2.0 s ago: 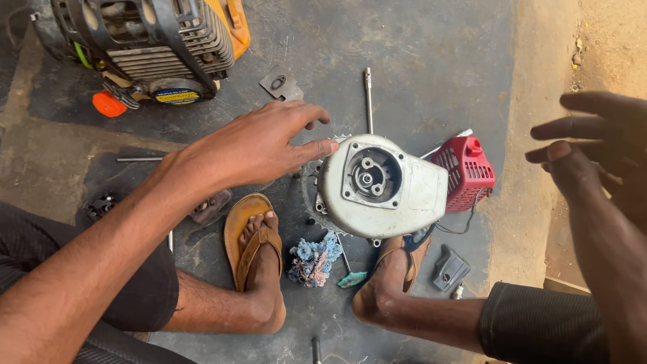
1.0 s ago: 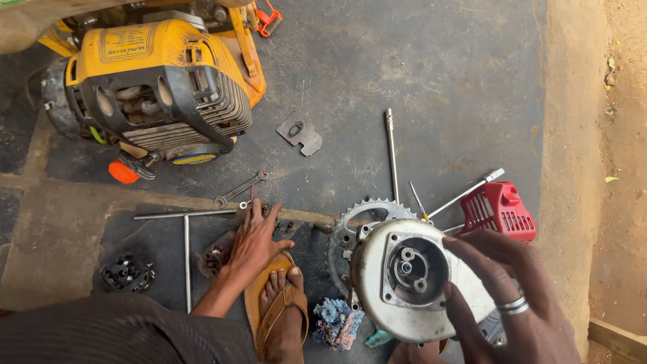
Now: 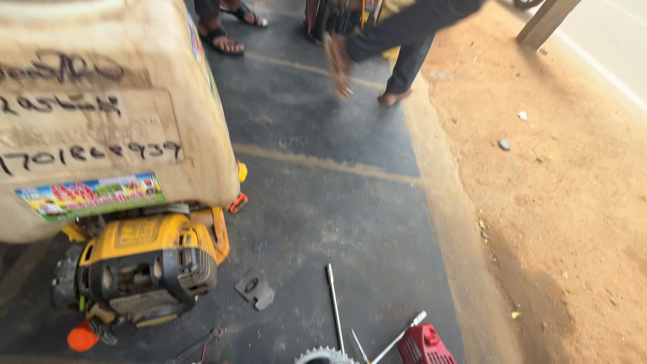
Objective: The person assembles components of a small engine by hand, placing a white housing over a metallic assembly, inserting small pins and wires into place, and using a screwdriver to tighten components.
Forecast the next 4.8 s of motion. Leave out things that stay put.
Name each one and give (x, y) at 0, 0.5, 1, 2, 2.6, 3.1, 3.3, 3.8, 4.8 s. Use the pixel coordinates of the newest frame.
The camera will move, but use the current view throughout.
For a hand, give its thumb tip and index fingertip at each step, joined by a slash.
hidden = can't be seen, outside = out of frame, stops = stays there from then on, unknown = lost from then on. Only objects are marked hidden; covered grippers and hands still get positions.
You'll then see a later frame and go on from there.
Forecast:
dark shoulder bolt with washers: hidden hidden (293, 351) hidden outside outside outside outside outside

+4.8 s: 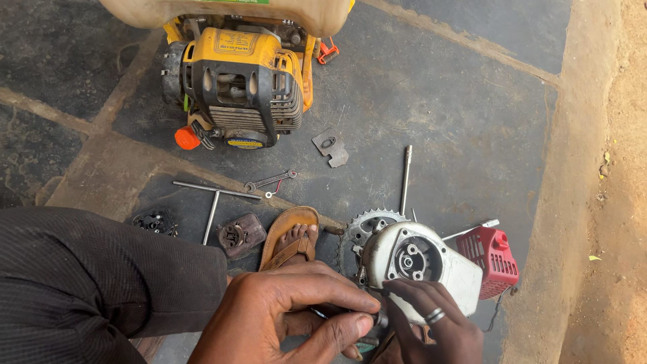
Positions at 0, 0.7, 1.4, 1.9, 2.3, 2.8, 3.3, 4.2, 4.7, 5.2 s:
dark shoulder bolt with washers: (373, 315) (378, 323) (392, 319) (397, 309) (415, 296) (432, 297) (532, 266) (500, 290) (492, 290) (477, 289)
small metal washer: hidden hidden hidden hidden hidden (410, 307) (425, 218) hidden hidden hidden
left hand: (358, 316)/(372, 304) (360, 325)/(379, 301) (387, 326)/(396, 302) (389, 331)/(393, 289) (376, 305)/(386, 272) (386, 308)/(379, 304) (411, 225)/(413, 219) (371, 199)/(375, 206) (383, 207)/(389, 212) (381, 204)/(390, 212)
right hand: (390, 311)/(389, 282) (373, 309)/(370, 280) (409, 337)/(403, 311) (418, 326)/(414, 307) (430, 310)/(421, 295) (450, 310)/(438, 295) (548, 285)/(544, 271) (519, 311)/(509, 289) (508, 310)/(501, 289) (498, 306)/(491, 286)

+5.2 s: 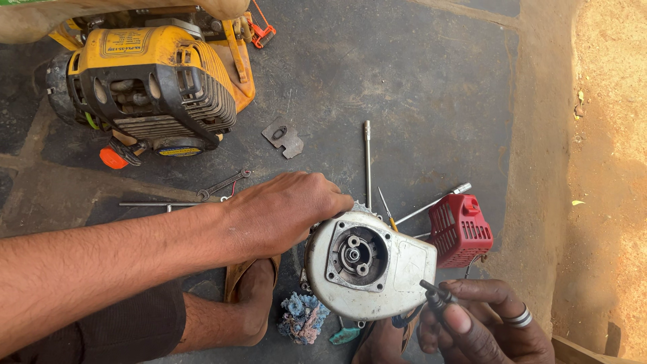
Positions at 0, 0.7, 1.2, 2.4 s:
dark shoulder bolt with washers: (436, 295) (429, 286) (465, 284) (431, 336)
left hand: (322, 220)/(333, 227) (420, 281)/(427, 273) (400, 226)/(419, 225) (371, 213)/(377, 216)
right hand: (456, 313)/(450, 290) (437, 306)/(438, 277) (478, 297)/(466, 278) (452, 348)/(437, 319)

